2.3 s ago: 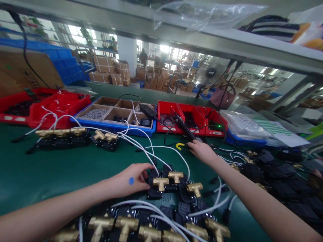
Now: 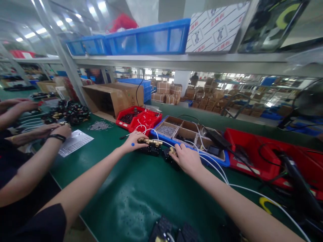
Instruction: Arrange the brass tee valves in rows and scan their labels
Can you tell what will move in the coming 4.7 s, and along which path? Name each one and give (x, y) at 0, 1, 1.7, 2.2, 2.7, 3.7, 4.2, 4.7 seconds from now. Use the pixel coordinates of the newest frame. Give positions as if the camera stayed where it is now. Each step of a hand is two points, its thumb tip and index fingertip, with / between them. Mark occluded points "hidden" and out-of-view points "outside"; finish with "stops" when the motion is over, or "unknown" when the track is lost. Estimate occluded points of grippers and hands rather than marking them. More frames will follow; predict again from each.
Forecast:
row of brass tee valves: (150, 146) (158, 147) (157, 148) (171, 171) (185, 203) (206, 216) (192, 207) (192, 207)
pair of brass tee valves: (172, 155) (174, 155) (171, 154) (191, 181) (213, 216) outside stops
left hand: (149, 146)/(149, 140) (155, 148)/(157, 142) (156, 147)/(156, 146) (166, 167)/(165, 164) (182, 201)/(177, 193) (212, 231)/(214, 207) outside outside
right hand: (171, 154)/(176, 151) (175, 158)/(176, 150) (169, 150)/(172, 149) (186, 178)/(186, 173) (210, 222)/(212, 216) outside outside outside

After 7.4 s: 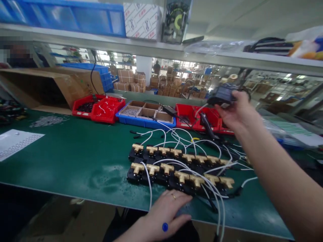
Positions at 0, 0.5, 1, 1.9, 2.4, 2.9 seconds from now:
brass tee valve with barcode label: (224, 96) (215, 156) (202, 238) (190, 217) (189, 219) (186, 216)
left hand: (191, 222)/(195, 201) (200, 213)/(204, 199) (185, 219)/(188, 208) (191, 220)/(181, 212) (183, 203)/(184, 202) (183, 219)/(178, 197)

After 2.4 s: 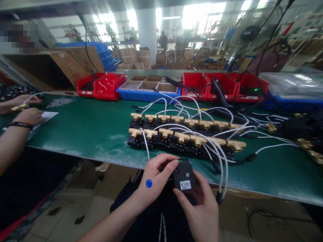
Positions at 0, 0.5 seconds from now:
left hand: (177, 161)/(180, 161) (176, 174)/(174, 157)

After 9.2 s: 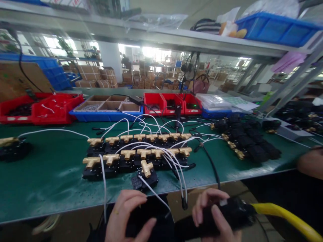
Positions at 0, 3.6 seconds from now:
left hand: (149, 212)/(146, 198) outside/(239, 239)

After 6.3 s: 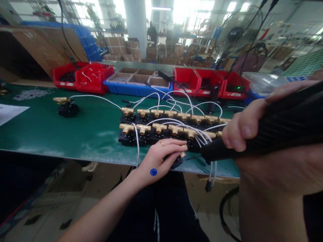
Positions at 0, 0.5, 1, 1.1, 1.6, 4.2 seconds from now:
black electric screwdriver with yellow hook: hidden hidden (237, 122) (238, 125) (238, 113) (233, 137)

